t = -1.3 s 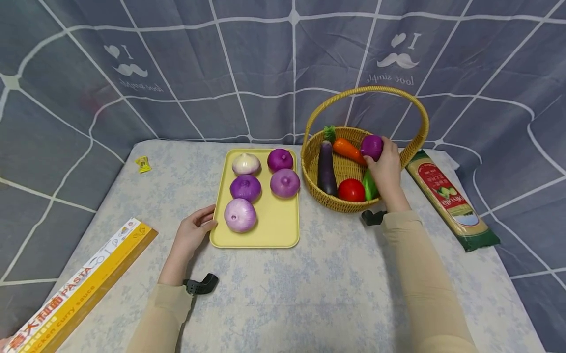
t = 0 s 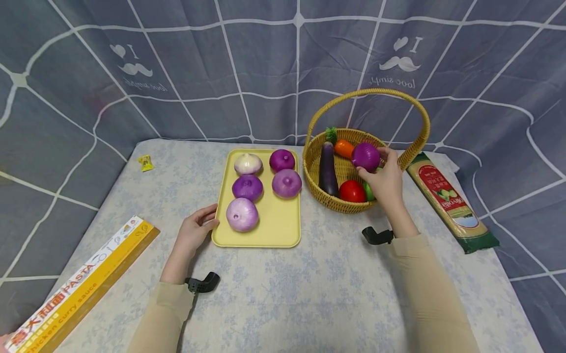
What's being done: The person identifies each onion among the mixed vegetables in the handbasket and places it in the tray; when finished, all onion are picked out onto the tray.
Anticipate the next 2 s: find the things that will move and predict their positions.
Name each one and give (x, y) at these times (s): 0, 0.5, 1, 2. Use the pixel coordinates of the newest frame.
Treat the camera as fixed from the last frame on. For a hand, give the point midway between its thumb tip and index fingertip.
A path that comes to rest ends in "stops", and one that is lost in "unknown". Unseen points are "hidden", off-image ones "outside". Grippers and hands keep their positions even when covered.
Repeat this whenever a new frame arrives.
purple onion: (366, 157) (325, 185) (287, 210) (276, 211)
right hand: (367, 158) (327, 187) (289, 209) (283, 209)

